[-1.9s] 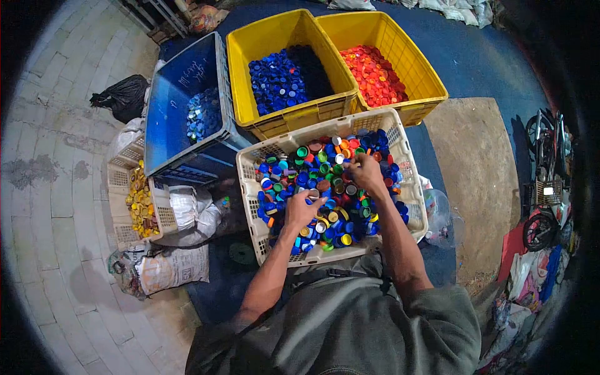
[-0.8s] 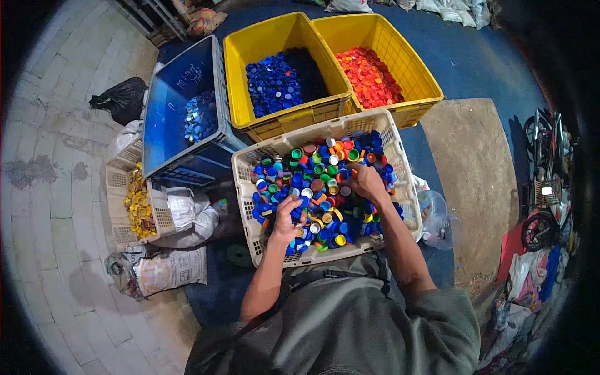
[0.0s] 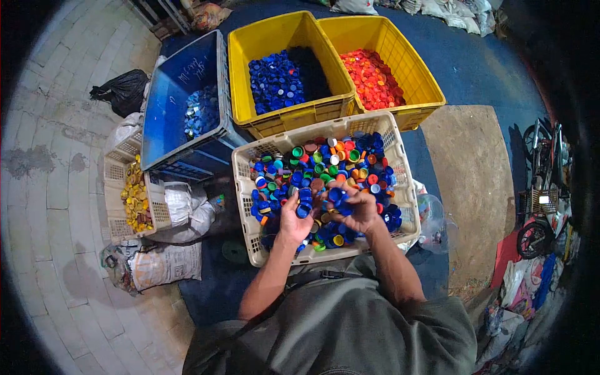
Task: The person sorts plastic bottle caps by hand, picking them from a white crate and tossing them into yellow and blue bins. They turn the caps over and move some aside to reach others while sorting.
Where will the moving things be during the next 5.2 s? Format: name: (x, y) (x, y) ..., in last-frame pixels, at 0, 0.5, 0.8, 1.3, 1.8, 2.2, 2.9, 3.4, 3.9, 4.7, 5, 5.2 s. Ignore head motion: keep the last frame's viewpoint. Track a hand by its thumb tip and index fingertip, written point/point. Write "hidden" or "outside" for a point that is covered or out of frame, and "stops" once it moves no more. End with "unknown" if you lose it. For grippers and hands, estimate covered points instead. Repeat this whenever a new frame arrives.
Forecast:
handful of blue bottle caps: (304, 203) (308, 178) (276, 50) hidden hidden hidden hidden hidden hidden hidden hidden hidden
handful of blue bottle caps: (338, 200) (323, 182) (299, 70) hidden hidden hidden hidden hidden hidden hidden hidden hidden
handful of blue bottle caps: hidden hidden hidden hidden hidden hidden hidden hidden hidden (277, 189) (255, 210) (255, 213)
left hand: (294, 191)/(309, 189) (292, 165)/(309, 160) (240, 97)/(265, 96) outside outside outside outside (251, 188)/(248, 186) (287, 186)/(283, 183) (274, 187)/(276, 183) (249, 201)/(254, 202) (251, 200)/(253, 203)
right hand: (353, 199)/(333, 184) (321, 182)/(317, 168) (333, 106)/(334, 94) (347, 195)/(350, 180) (311, 184)/(312, 176) (307, 182)/(307, 172) (303, 177)/(294, 172) (304, 179)/(297, 171) (332, 182)/(328, 177) (321, 187)/(322, 189) (299, 175)/(299, 174) (296, 178)/(297, 176)

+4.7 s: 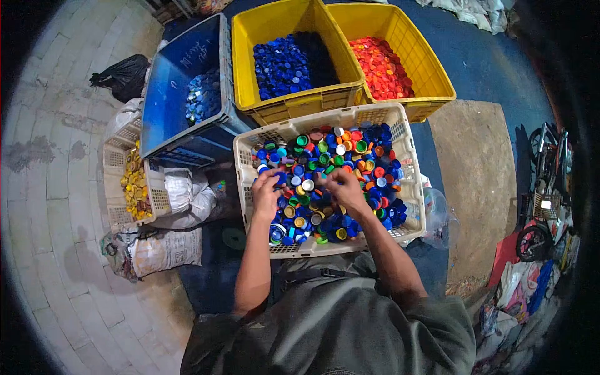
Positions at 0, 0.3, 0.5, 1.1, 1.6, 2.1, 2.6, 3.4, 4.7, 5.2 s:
handful of blue bottle caps: (279, 179) (257, 201) (256, 204) hidden hidden (267, 203) (277, 198) (294, 191) hidden hidden
handful of blue bottle caps: hidden hidden hidden (345, 193) (350, 198) (356, 204) (363, 210) (340, 196) hidden hidden
left hand: (277, 176)/(279, 172) (250, 191)/(256, 192) (252, 190)/(254, 193) (261, 183)/(263, 170) (264, 187)/(262, 171) (260, 188)/(269, 190) (322, 154)/(312, 155) (291, 174)/(296, 177) (264, 157)/(267, 156) (294, 187)/(294, 177)
right hand: (326, 179)/(327, 181) (303, 164)/(303, 163) (300, 167)/(301, 165) (340, 183)/(337, 178) (312, 166)/(320, 161) (311, 164)/(318, 162) (366, 202)/(364, 201) (341, 193)/(340, 185) (367, 169)/(368, 157) (360, 193)/(361, 181)

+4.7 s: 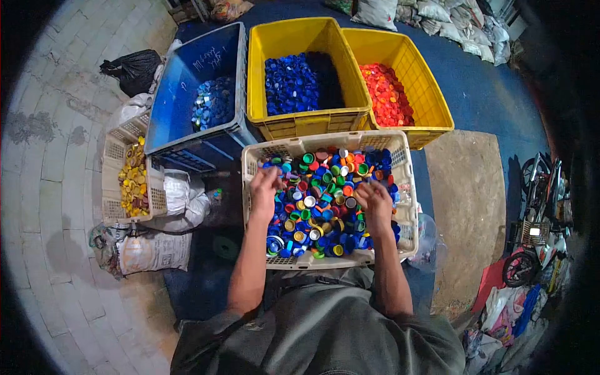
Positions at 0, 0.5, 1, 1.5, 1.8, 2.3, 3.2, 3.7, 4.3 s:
left hand: (274, 170)/(276, 169) (297, 202)/(298, 192) (300, 198)/(297, 186) (312, 222)/(313, 219) (311, 221)/(312, 219) (312, 225)/(313, 223) (310, 225)/(314, 219) (305, 227)/(310, 223) (307, 244)/(304, 240)
right hand: (369, 190)/(370, 179) (360, 212)/(362, 201) (339, 224)/(342, 208) (326, 232)/(316, 213) (325, 235)/(317, 217) (319, 234)/(320, 212) (317, 235)/(315, 219) (312, 238)/(308, 220) (335, 209)/(331, 206)

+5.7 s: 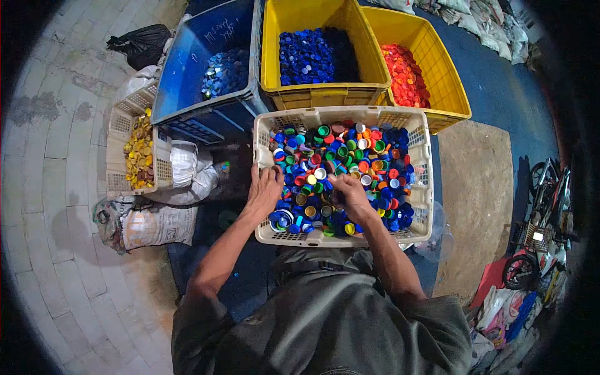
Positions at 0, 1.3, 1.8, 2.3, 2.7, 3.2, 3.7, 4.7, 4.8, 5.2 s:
handful of blue bottle caps: hidden hidden hidden (298, 191) (310, 211) hidden hidden (330, 195) (328, 187) (329, 179)
handful of blue bottle caps: hidden (372, 198) (376, 209) (380, 210) (383, 211) (387, 212) (389, 209) (359, 195) (356, 191) (357, 184)
left hand: (273, 185)/(278, 170) (281, 177)/(277, 171) (283, 180)/(278, 168) (297, 178)/(308, 182) (321, 195)/(322, 201) (339, 221)/(330, 214) (320, 209)/(315, 204) (323, 180)/(332, 173) (321, 175)/(330, 171) (322, 165)/(330, 164)
right hand: (331, 179)/(334, 188) (376, 190)/(367, 182) (376, 190)/(374, 197) (349, 221)/(363, 215) (368, 198)/(372, 205) (399, 199)/(383, 197) (402, 198)/(390, 190) (364, 212)/(362, 174) (359, 206)/(357, 170) (358, 198)/(357, 167)

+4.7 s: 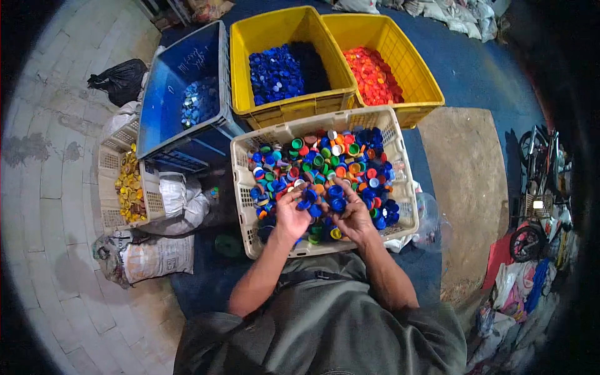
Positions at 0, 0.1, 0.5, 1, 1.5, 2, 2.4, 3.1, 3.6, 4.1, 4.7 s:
handful of blue bottle caps: (308, 203) (306, 196) (307, 188) (267, 66) hidden hidden hidden hidden hidden hidden hidden
handful of blue bottle caps: (336, 199) (333, 196) (333, 189) (306, 66) hidden hidden hidden hidden hidden hidden hidden
handful of red and orange bottle caps: hidden hidden hidden hidden hidden hidden hidden (375, 210) hidden hidden (386, 189)
left hand: (299, 190)/(307, 182) (297, 186)/(305, 181) (298, 177)/(305, 175) (247, 69)/(266, 71) (262, 138)/(266, 137) (316, 186)/(313, 184) (314, 191)/(313, 188) (350, 156)/(349, 134) (344, 160)/(338, 149) (322, 163)/(321, 164) (344, 140)/(340, 136)
right hand: (343, 215)/(336, 178) (337, 210)/(331, 176) (335, 202)/(331, 173) (311, 76)/(309, 73) (372, 154)/(372, 145) (346, 174)/(348, 164) (344, 173)/(346, 162) (380, 204)/(375, 200) (369, 170)/(368, 172) (352, 138)/(359, 135) (390, 175)/(383, 180)

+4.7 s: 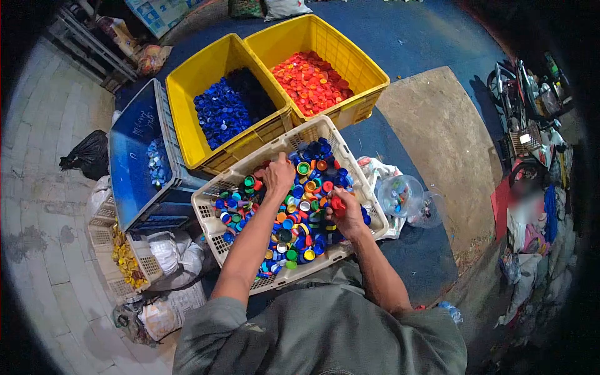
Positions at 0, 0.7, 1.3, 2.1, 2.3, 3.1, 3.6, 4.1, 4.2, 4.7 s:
handful of orange bottle caps: hidden (254, 205) hidden hidden hidden (266, 210) (277, 200) (306, 84) hidden hidden
handful of red and orange bottle caps: (337, 203) hidden hidden (328, 214) (330, 213) (311, 202) (299, 195) (319, 87) hidden hidden
left hand: (290, 164)/(285, 161) (246, 197)/(254, 192) (264, 205)/(267, 207) (281, 166)/(274, 163) (281, 170)/(276, 167) (263, 198)/(268, 190) (264, 196)/(273, 186) (255, 89)/(285, 84) (247, 91)/(271, 88) (315, 190)/(311, 179)
right hand: (337, 189)/(333, 195) (314, 182)/(316, 170) (310, 169)/(317, 166) (326, 207)/(322, 204) (324, 201)/(321, 201) (317, 163)/(321, 160) (308, 193)/(298, 176) (327, 106)/(327, 101) (337, 106)/(340, 98) (347, 205)/(348, 193)

